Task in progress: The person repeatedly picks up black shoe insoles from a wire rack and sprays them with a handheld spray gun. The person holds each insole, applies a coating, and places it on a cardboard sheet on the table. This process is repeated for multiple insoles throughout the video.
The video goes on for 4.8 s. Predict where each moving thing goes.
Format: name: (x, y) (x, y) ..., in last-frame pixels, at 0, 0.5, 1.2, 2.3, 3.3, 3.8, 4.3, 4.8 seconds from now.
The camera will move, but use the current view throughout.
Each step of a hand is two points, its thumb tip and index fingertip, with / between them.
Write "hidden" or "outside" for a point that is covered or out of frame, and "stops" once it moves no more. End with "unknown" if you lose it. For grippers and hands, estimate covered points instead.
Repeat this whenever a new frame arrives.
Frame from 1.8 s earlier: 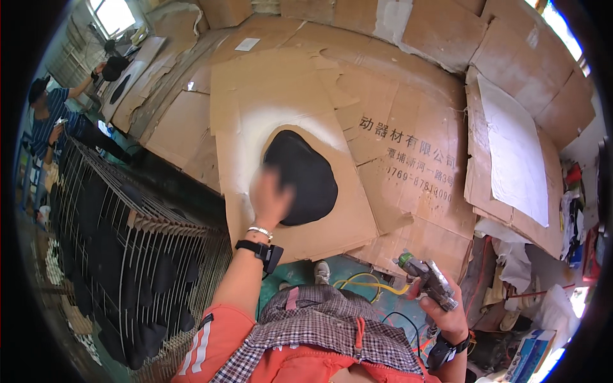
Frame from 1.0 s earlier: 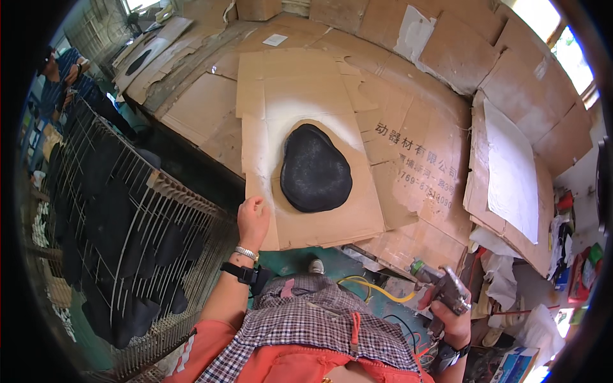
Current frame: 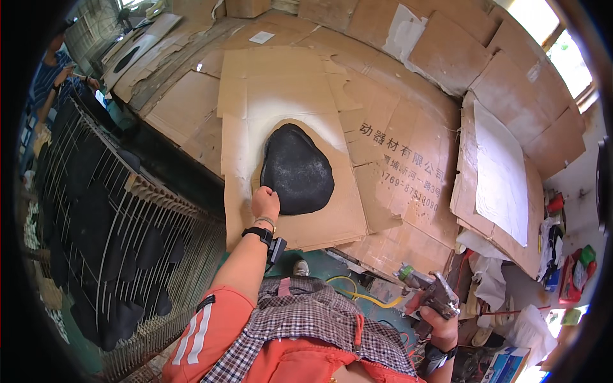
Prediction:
metal spray gun: (434, 293) (433, 280) (386, 246) (299, 247) (417, 305) (423, 290) (427, 285) (439, 266)
black insole piece: (298, 171) (296, 171) (210, 124) (57, 181) stops
left hand: (274, 194)/(271, 194) (279, 198)/(272, 195) (146, 137)/(143, 120) (32, 220)/(33, 205) (240, 217)/(243, 214) (276, 214)/(274, 210) (280, 204)/(279, 207) (285, 187)/(284, 189)
right hand: (424, 310)/(425, 279) (425, 299)/(425, 267) (385, 257)/(380, 248) (293, 269)/(290, 247) (404, 321)/(405, 303) (409, 306)/(412, 282) (417, 304)/(418, 279) (432, 285)/(429, 272)

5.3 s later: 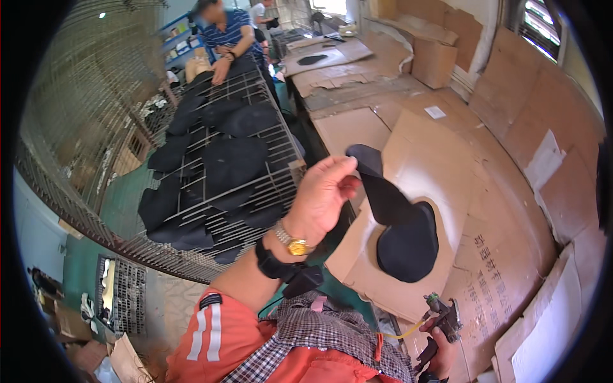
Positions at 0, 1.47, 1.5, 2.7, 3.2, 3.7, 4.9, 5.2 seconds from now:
metal spray gun: (444, 317) (385, 241) (386, 243) (388, 262) (455, 329) outside (453, 373) (456, 371)
black insole piece: (383, 191) (218, 80) (218, 80) hidden hidden hidden hidden hidden
hinged wire rack shelf: (110, 120) (110, 120) (130, 93) (209, 138) (226, 135) stops
left hand: (349, 163)/(351, 163) (146, 76)/(147, 73) (132, 85)/(132, 78) (176, 196)/(175, 197) (275, 195)/(275, 185) (339, 244)/(345, 227) (379, 256)/(375, 254) (378, 252)/(374, 251)
right hand: (436, 331)/(438, 317) (375, 254)/(378, 240) (375, 256)/(378, 241) (380, 279)/(381, 259) (441, 338)/(449, 324) outside/(423, 372) (435, 380)/(443, 368) (441, 378)/(451, 366)

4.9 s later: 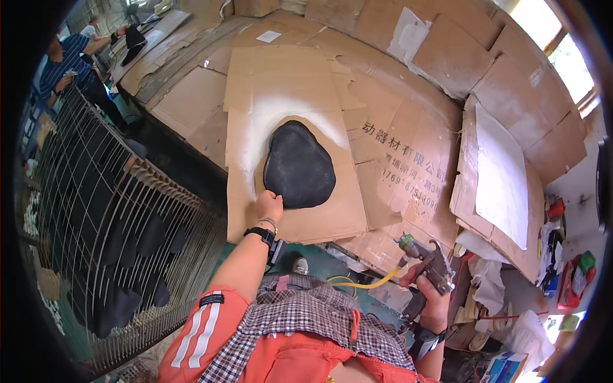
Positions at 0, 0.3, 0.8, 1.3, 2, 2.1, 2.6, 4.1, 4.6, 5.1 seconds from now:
metal spray gun: (433, 265) (434, 260) (414, 246) (406, 244) (285, 237) (277, 241) (277, 243) (420, 275) (425, 281) (424, 269)
black insole piece: (299, 167) (299, 167) (299, 163) (285, 149) (75, 289) (72, 292) (79, 313) stops
left hand: (279, 197)/(274, 197) (275, 194)/(271, 196) (280, 183)/(275, 182) (276, 133)/(274, 131) (65, 314)/(62, 305) (57, 314)/(55, 305) (84, 345)/(88, 338) (259, 202)/(259, 198) (267, 197)/(265, 191) (273, 196)/(268, 193)
right hand: (420, 283)/(418, 266) (424, 277)/(425, 259) (403, 267)/(401, 252) (398, 263)/(394, 252) (305, 249)/(294, 224) (298, 252)/(287, 226) (299, 252)/(288, 229) (410, 291)/(409, 273) (418, 299)/(417, 271) (416, 289)/(418, 258)

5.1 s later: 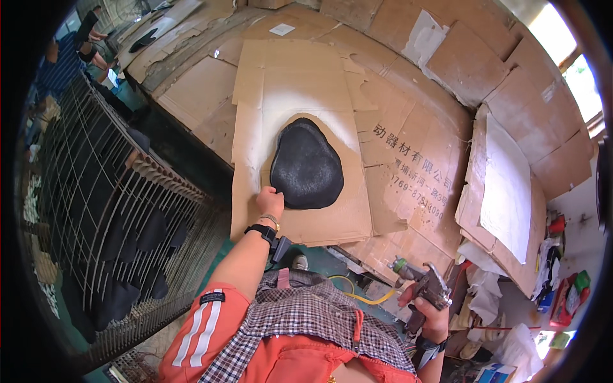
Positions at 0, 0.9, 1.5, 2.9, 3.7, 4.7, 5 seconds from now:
metal spray gun: (428, 284) (441, 273) (409, 254) (383, 247) hidden hidden hidden
black insole piece: (306, 167) (305, 166) (300, 157) (162, 173) (178, 233) (65, 251) (62, 216)
black insole piece: hidden hidden hidden hidden hidden (349, 213) (346, 197)
left hand: (279, 194)/(274, 191) (281, 192)/(278, 188) (278, 154)/(280, 146) (118, 220)/(114, 176) (124, 274)/(128, 241) (78, 265)/(69, 255) (45, 215)/(47, 204)
right hand: (418, 302)/(422, 271) (433, 286)/(430, 265) (406, 270)/(404, 253) (272, 184)/(230, 205) (260, 170)/(253, 151) (390, 174)/(383, 154) (398, 169)/(390, 150)

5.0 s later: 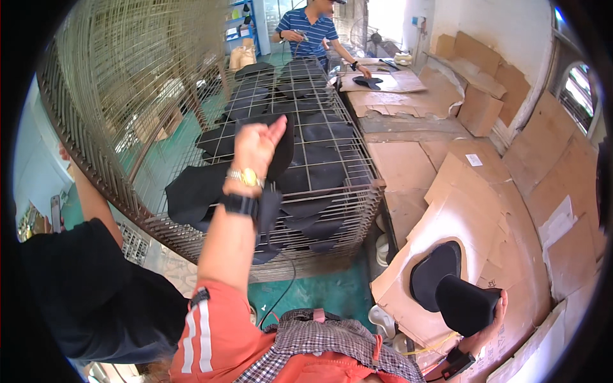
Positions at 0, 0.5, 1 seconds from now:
black insole piece: (273, 146) (275, 164) (278, 168)
black insole piece: (466, 304) (472, 318) (473, 275)
left hand: (265, 128)/(272, 124) (277, 192)/(269, 178) (274, 198)/(270, 189)
right hand: (502, 302)/(503, 290) (504, 304)/(504, 295) (493, 256)/(491, 251)

